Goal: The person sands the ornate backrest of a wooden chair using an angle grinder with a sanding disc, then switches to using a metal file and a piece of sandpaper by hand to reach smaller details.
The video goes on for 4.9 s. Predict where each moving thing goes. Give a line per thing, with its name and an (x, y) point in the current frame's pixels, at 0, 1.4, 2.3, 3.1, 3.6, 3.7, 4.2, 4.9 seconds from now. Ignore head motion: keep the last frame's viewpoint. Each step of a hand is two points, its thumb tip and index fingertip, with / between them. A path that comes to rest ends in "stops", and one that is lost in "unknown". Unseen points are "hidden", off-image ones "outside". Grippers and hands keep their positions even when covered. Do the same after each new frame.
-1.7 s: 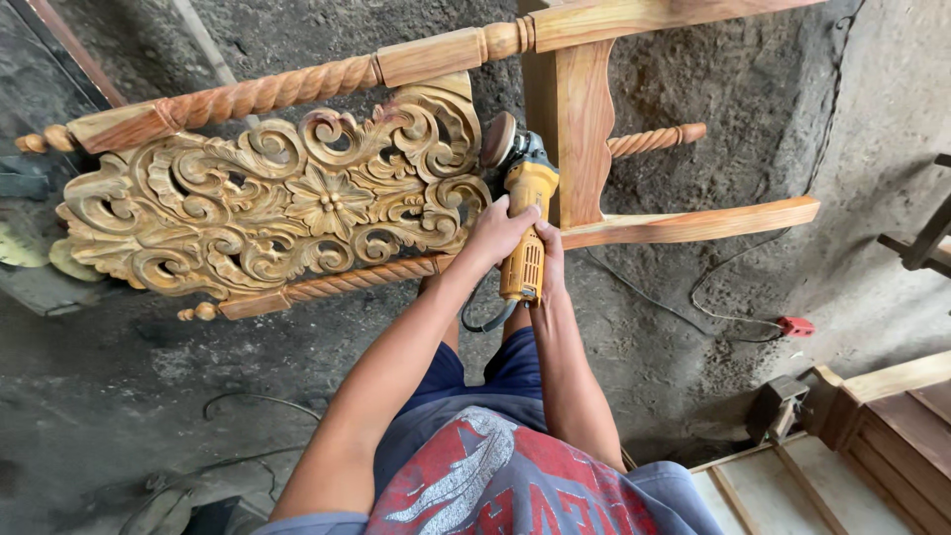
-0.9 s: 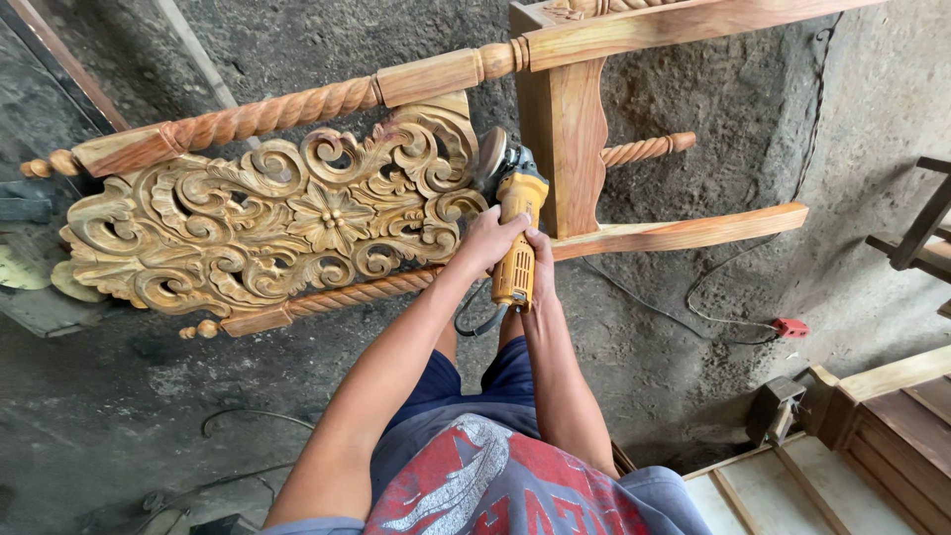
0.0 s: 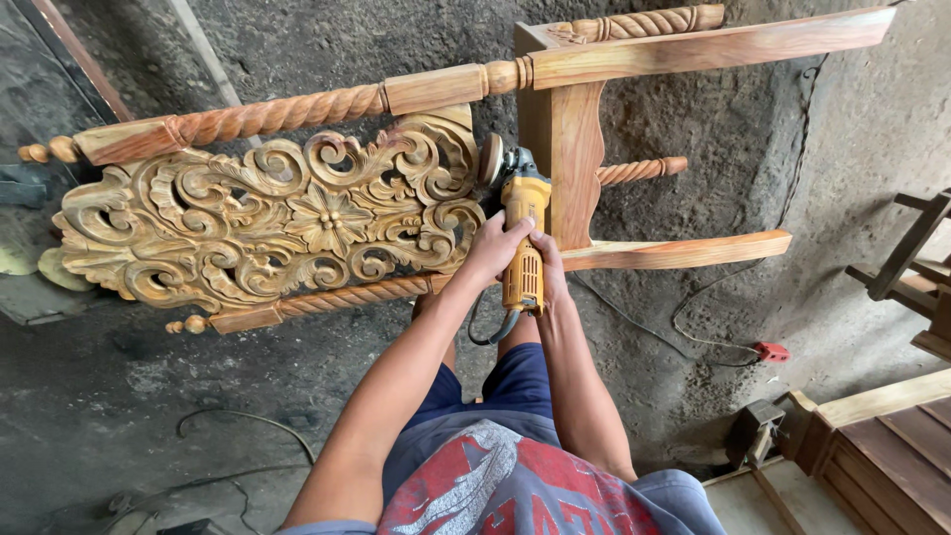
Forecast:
yellow angle grinder with sanding disc: (525, 217) (551, 223) (569, 202) (559, 185) (555, 186) (555, 186) (556, 190) (562, 207)
left hand: (528, 220)/(526, 221) (551, 228)/(559, 226) (565, 207)/(574, 195) (557, 193)/(566, 182) (555, 194)/(563, 184) (554, 195)/(564, 184) (556, 199)/(566, 190) (561, 213)/(571, 207)
right hand: (537, 232)/(511, 231) (565, 234)/(549, 245) (587, 209)/(580, 219) (573, 192)/(571, 198) (570, 195)/(572, 206) (569, 195)/(571, 208) (573, 198)/(573, 210) (578, 215)/(576, 231)

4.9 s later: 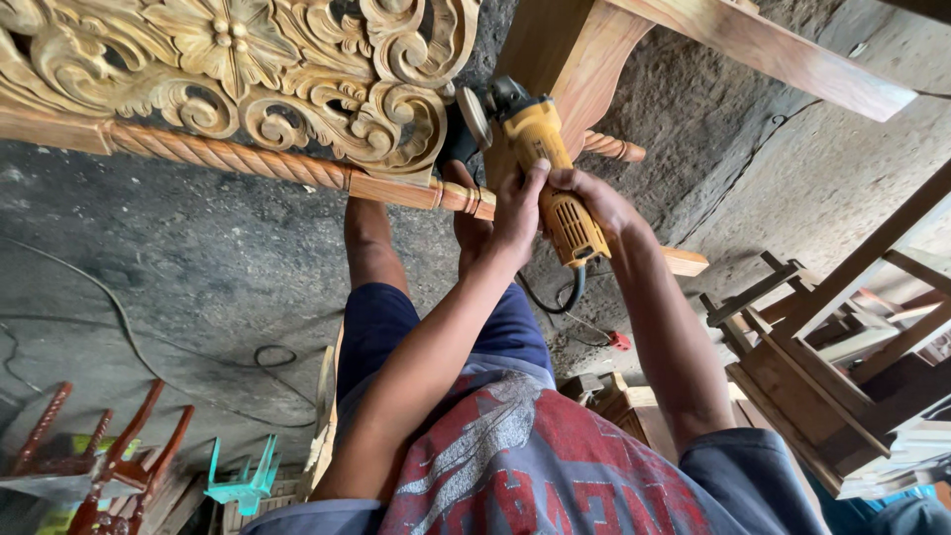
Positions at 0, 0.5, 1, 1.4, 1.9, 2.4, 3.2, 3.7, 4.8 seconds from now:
yellow angle grinder with sanding disc: (541, 158) (538, 150) (534, 179) (516, 200) (496, 222) (472, 192) (467, 183) (466, 181) (480, 173)
left hand: (539, 164)/(548, 162) (535, 153)/(541, 151) (532, 186)/(535, 183) (525, 211)/(522, 205) (506, 233)/(497, 225) (485, 202)/(461, 197) (482, 192)/(444, 178) (481, 191)/(444, 179) (494, 179)/(467, 178)
right hand: (558, 175)/(543, 190) (554, 163)/(535, 179) (548, 200)/(523, 209) (518, 224)/(490, 213) (500, 244)/(481, 218) (482, 215)/(453, 194) (484, 206)/(461, 183) (477, 205)/(454, 179) (495, 191)/(467, 171)

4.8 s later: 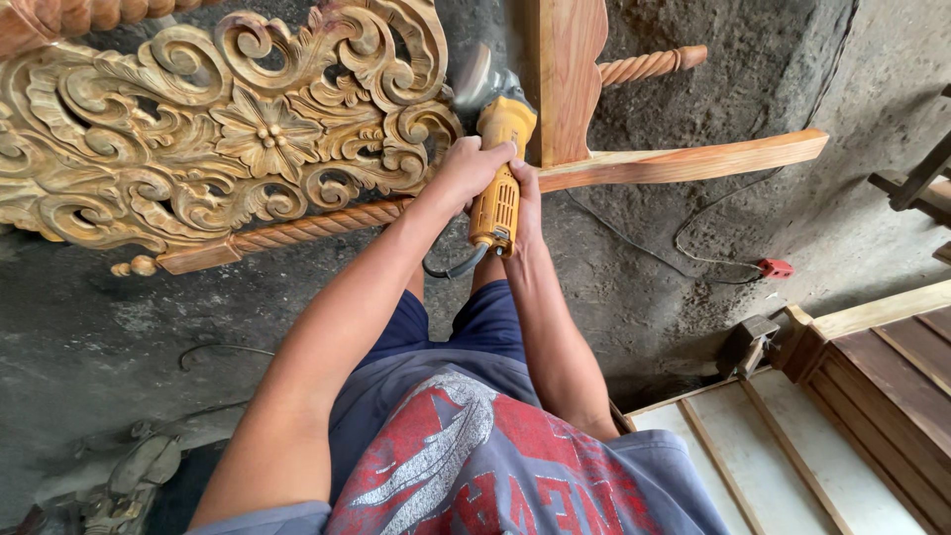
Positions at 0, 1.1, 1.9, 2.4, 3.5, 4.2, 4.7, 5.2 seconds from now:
yellow angle grinder with sanding disc: (501, 149) (515, 141) (676, 258) (720, 283) (628, 281) (645, 329) (687, 391) (926, 532)
left hand: (512, 148)/(493, 159) (521, 144)/(523, 147) (660, 378)/(673, 320) (673, 380)/(696, 356) (418, 155)/(427, 121) (441, 93)/(440, 87) (447, 79)/(437, 75) (522, 196)/(526, 174)
right hand: (521, 159)/(489, 153) (535, 158)/(511, 156) (659, 294)/(627, 264) (706, 323)/(674, 300) (606, 321)/(605, 289) (617, 355)/(619, 334) (668, 400)/(658, 382) (910, 534)/(891, 494)

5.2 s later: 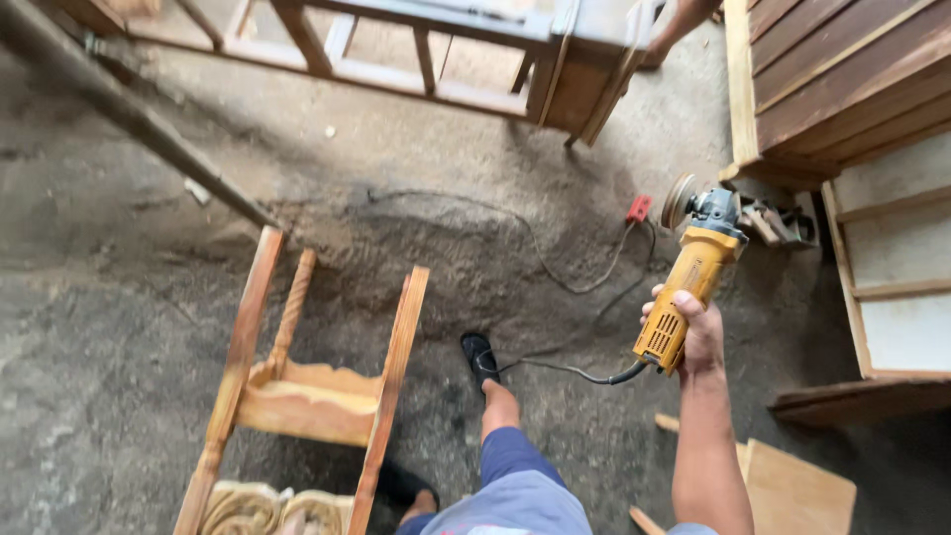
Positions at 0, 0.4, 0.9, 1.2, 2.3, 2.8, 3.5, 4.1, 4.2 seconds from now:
yellow angle grinder with sanding disc: (694, 272) (814, 82) (799, 27) (771, 21) hidden hidden hidden hidden hidden
left hand: (321, 484)/(317, 472) (366, 462)/(338, 453) (386, 426)/(336, 419) (399, 435)/(363, 431) (451, 522)/(437, 523) outside outside outside outside
right hand: (678, 295)/(659, 286) (811, 102)/(777, 92) (805, 53)/(769, 42) (780, 39)/(743, 39) unknown

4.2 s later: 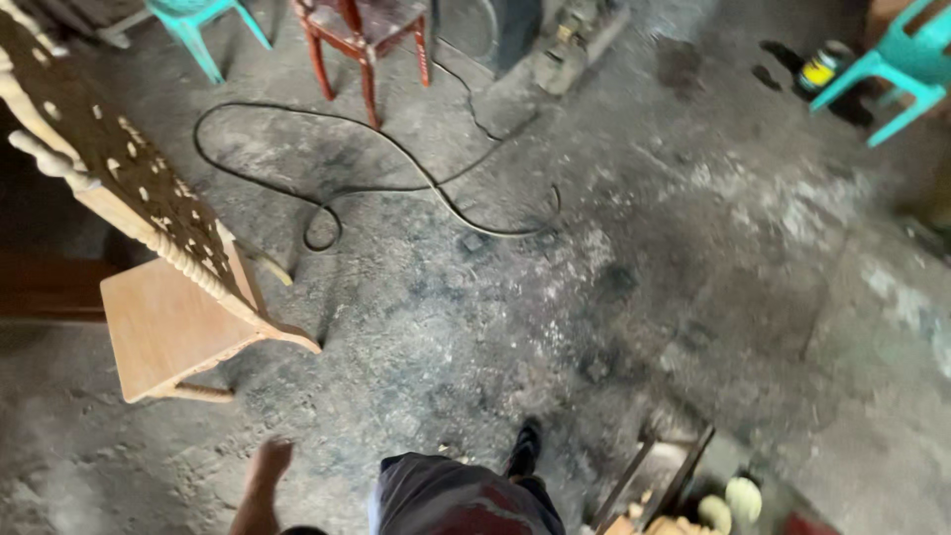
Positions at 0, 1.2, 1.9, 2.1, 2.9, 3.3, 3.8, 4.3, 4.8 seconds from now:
left hand: (304, 434)/(300, 438) (259, 317)/(231, 321) (332, 412)/(328, 423) (282, 489)/(272, 531) outside outside outside outside outside
right hand: (581, 459)/(596, 448) (353, 204)/(359, 202) (252, 279)/(245, 281) (195, 374)/(191, 381) outside outside unknown

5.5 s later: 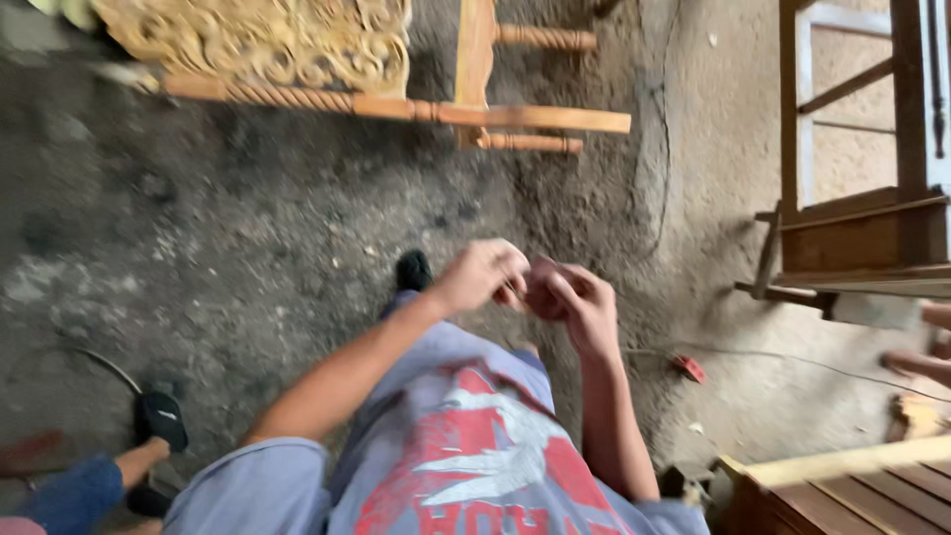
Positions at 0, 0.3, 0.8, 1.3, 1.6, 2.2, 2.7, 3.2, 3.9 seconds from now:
small piece of brown sandpaper: (541, 290) (501, 183) (462, 71) (402, 26) (415, 37) (399, 32) (414, 26) (399, 35) (404, 40)
left hand: (520, 261)/(527, 273) (492, 164)/(493, 175) (464, 69)/(456, 73) (383, 63)/(347, 37) (375, 81)/(343, 43) (381, 79)/(345, 44) (385, 82)/(351, 46) (382, 75)/(359, 51) (377, 74)/(353, 51)
right hand: (555, 279)/(546, 280) (509, 188)/(508, 190) (475, 79)/(463, 63) (405, 31)/(395, 24) (419, 41)/(409, 37) (407, 34)/(394, 31) (415, 27)/(405, 26) (402, 35)/(392, 31) (406, 40)/(395, 33)

